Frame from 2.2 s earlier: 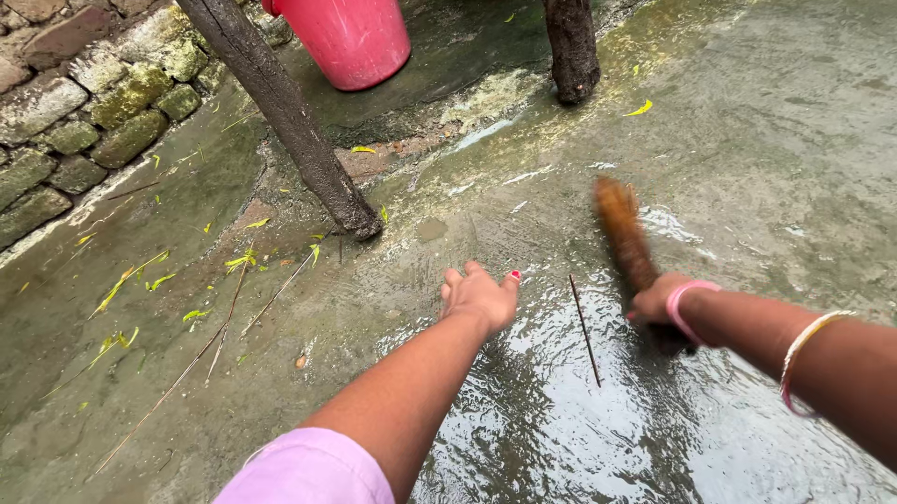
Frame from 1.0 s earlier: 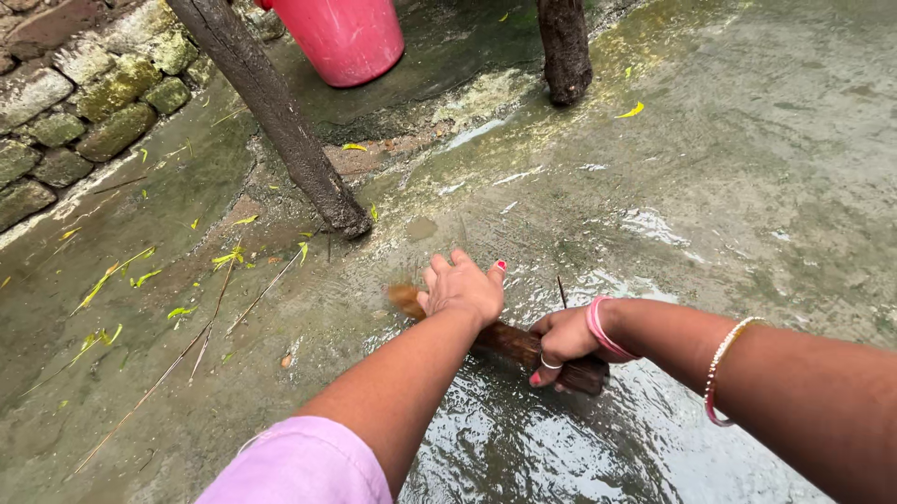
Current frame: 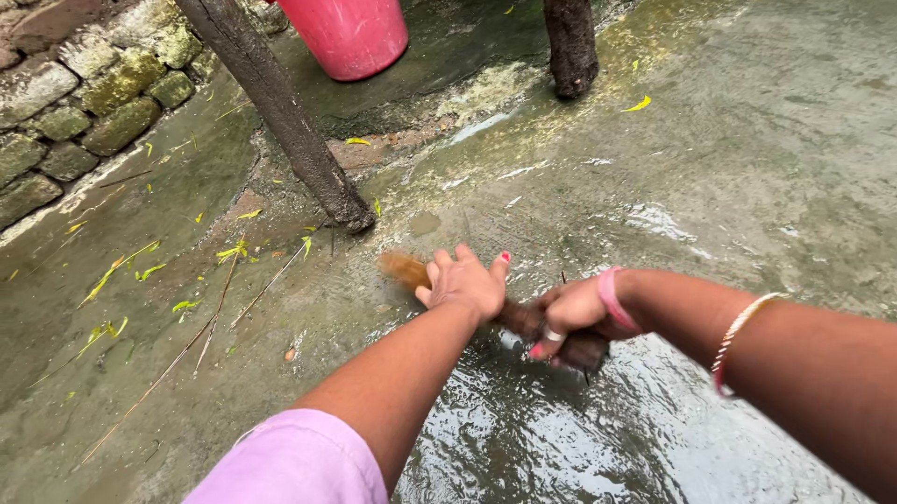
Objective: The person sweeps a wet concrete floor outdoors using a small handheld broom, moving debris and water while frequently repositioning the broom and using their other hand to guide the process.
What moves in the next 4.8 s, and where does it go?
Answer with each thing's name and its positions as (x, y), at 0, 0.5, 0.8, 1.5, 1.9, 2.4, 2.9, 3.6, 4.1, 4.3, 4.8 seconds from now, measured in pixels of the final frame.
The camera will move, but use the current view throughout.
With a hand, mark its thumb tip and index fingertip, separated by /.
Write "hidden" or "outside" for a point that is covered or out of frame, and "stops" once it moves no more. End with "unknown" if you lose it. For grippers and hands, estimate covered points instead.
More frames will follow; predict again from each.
brown stick hand broom: (498, 311) (637, 260) (496, 317) (562, 287) (540, 243) (604, 262) (565, 234) (483, 320) (640, 249) (499, 329) (666, 217)
left hand: (505, 261)/(462, 251) (500, 262)/(455, 249) (507, 259)/(464, 252) (497, 263)/(455, 254) (498, 263)/(453, 248) (496, 279)/(452, 253) (492, 267)/(448, 247) (495, 269)/(452, 252) (489, 278)/(445, 258) (492, 277)/(447, 259) (482, 275)/(441, 256)
right hand: (540, 349)/(524, 338) (637, 303)/(625, 313) (514, 356)/(518, 352) (560, 329)/(572, 330) (538, 292)/(557, 282) (592, 302)/(606, 305) (550, 277)/(573, 277) (509, 371)/(517, 355) (624, 290)/(642, 298) (520, 368)/(539, 351) (632, 258)/(657, 274)

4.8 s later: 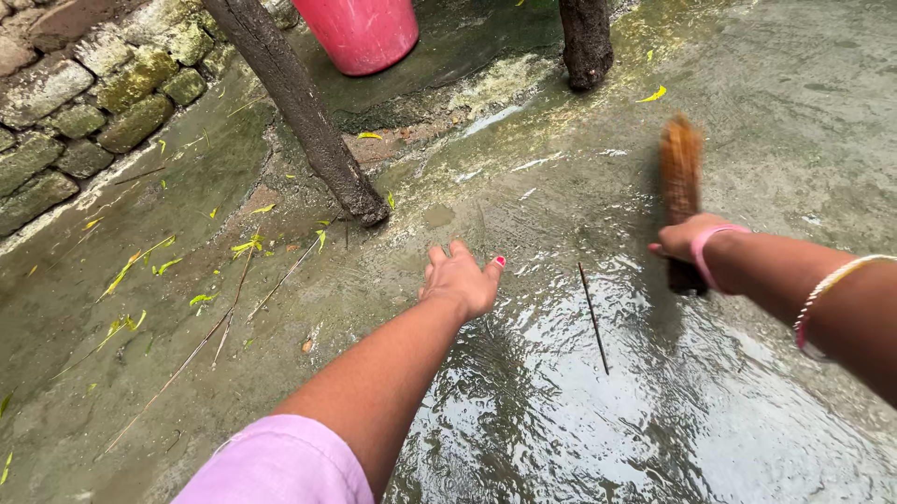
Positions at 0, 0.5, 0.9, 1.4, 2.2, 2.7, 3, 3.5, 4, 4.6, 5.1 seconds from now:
brown stick hand broom: (681, 207) (491, 321) (701, 217) (491, 310) (500, 302) (689, 202) (570, 269) (637, 205) (535, 287) (675, 215) (493, 321)
left hand: (496, 265)/(455, 247) (505, 264)/(461, 248) (500, 268)/(456, 250) (503, 266)/(460, 251) (499, 258)/(454, 244) (506, 260)/(461, 243) (511, 260)/(462, 242) (507, 264)/(462, 250) (512, 260)/(466, 244) (502, 268)/(457, 250) (525, 262)/(479, 245)
right hand: (646, 249)/(672, 264) (519, 350)/(525, 339) (667, 253)/(690, 276) (514, 344)/(513, 328) (514, 349)/(526, 337) (634, 254)/(660, 265) (564, 307)/(581, 313) (617, 254)/(637, 258) (550, 337)/(567, 330) (649, 249)/(670, 264) (518, 355)/(524, 340)

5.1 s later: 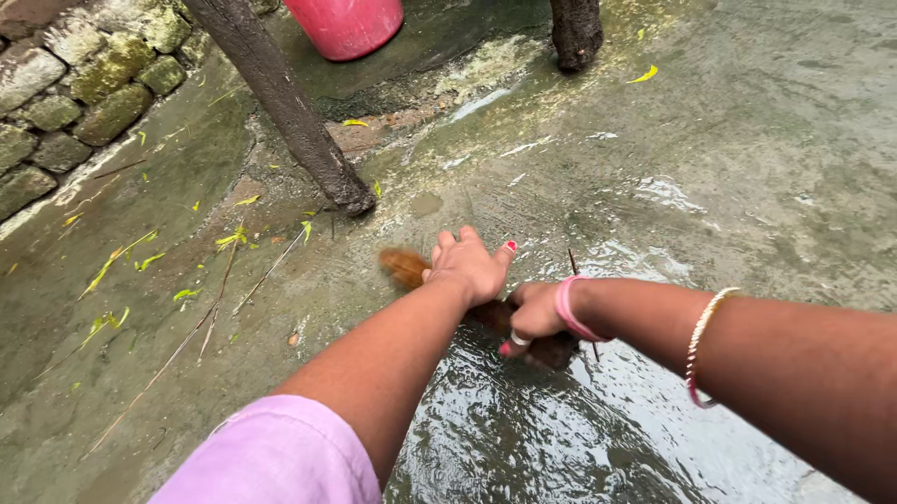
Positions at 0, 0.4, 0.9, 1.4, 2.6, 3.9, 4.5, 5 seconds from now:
brown stick hand broom: (482, 311) (710, 180) (467, 348) (701, 190) (555, 277) (569, 224) (521, 288) (666, 191)
left hand: (512, 249)/(466, 233) (496, 255)/(448, 235) (506, 250)/(458, 232) (501, 252)/(454, 234) (510, 256)/(464, 237) (503, 251)/(456, 230) stops
right hand: (507, 345)/(513, 329) (652, 233)/(668, 244) (494, 384)/(500, 360) (660, 233)/(681, 252) (559, 316)/(573, 316) (570, 262)/(584, 265) (533, 324)/(541, 328) (627, 233)/(644, 248)

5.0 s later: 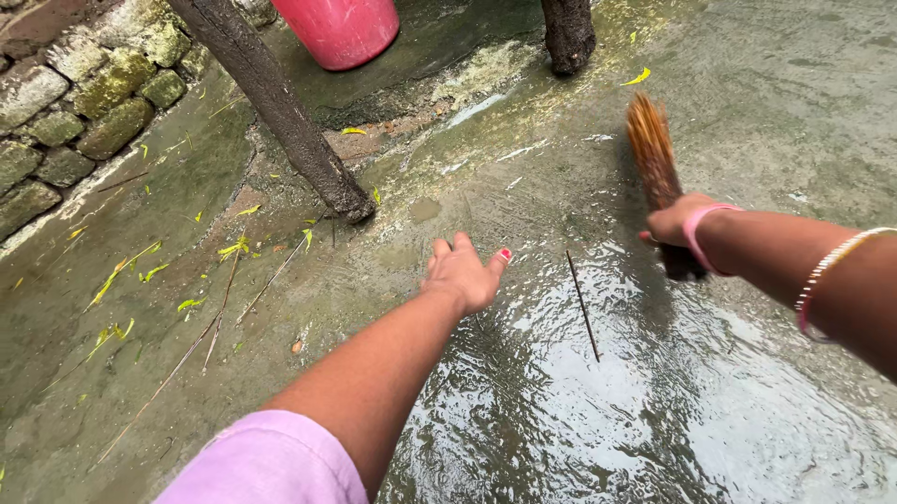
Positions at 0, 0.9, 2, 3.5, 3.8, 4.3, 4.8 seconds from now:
brown stick hand broom: (663, 189) (679, 192) (623, 236) (591, 214) (684, 216) (525, 268) (614, 245)
right hand: (626, 232)/(643, 246) (647, 238)/(669, 256) (603, 277)/(626, 284) (594, 270)/(619, 260) (661, 257)/(687, 264) (556, 315)/(562, 291) (616, 296)/(629, 291)

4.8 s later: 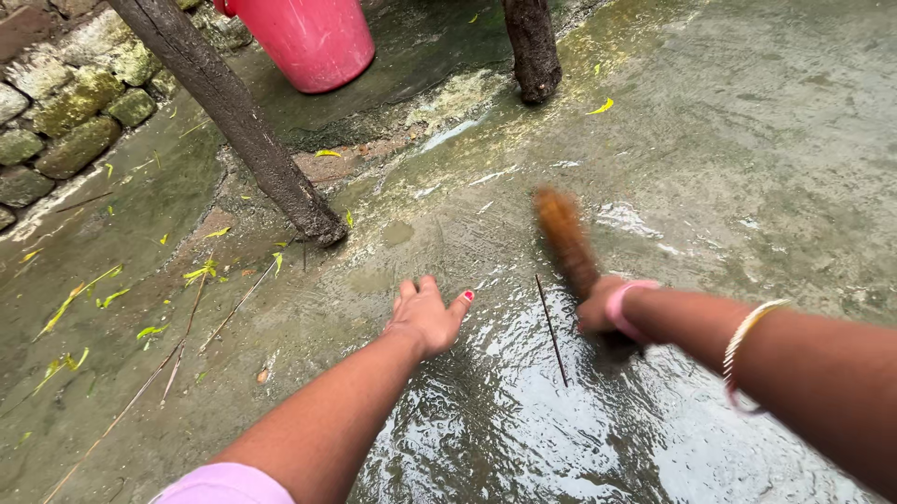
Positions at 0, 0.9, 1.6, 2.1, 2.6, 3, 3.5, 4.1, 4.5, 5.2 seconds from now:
brown stick hand broom: (582, 273) (617, 265) (571, 247) (457, 353) (643, 228) (467, 360) (648, 243) (516, 261) (636, 250) (580, 236)
left hand: (469, 296)/(426, 276) (466, 295)/(423, 274) (467, 293)/(420, 269) (479, 295)/(435, 275) (471, 288)/(430, 265) (466, 296)/(427, 276) (463, 293)/(423, 269) (455, 283)/(414, 258) (452, 304)/(411, 282) (458, 299)/(417, 263)
right hand: (584, 324)/(597, 318) (598, 311)/(616, 308) (561, 305)/(581, 300) (473, 397)/(496, 387) (616, 281)/(642, 282) (492, 408)/(511, 387) (628, 284)/(652, 286) (540, 302)/(538, 293) (608, 289)/(619, 292) (564, 287)/(585, 292)

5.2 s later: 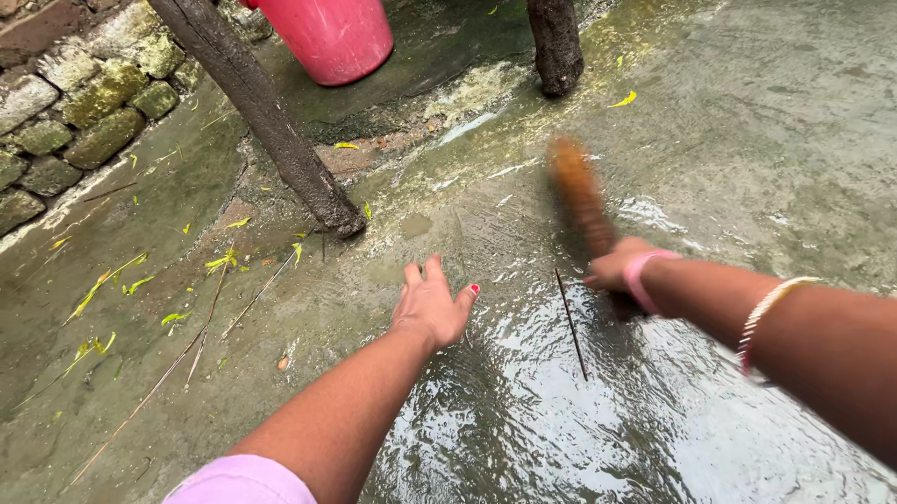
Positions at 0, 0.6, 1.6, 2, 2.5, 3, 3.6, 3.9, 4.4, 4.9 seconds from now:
brown stick hand broom: (596, 231) (462, 340) (473, 322) (698, 223) (490, 337) (776, 218) (628, 247) outside (606, 267) outside
left hand: (473, 290)/(433, 253) (482, 289)/(440, 261) (488, 283)/(446, 252) (479, 291)/(439, 258) (499, 284)/(458, 253) (520, 277)/(476, 247) (626, 275)/(566, 263) (641, 269)/(580, 258) (665, 229)/(602, 223) (660, 251)/(596, 236)
right hand: (578, 282)/(600, 287) (480, 373)/(485, 381) (489, 358)/(500, 361) (662, 254)/(676, 266) (511, 370)/(519, 369) (713, 269)/(735, 275) (647, 295)/(653, 283) (818, 263)/(840, 272) (620, 315)/(622, 312) (857, 240)/(875, 261)

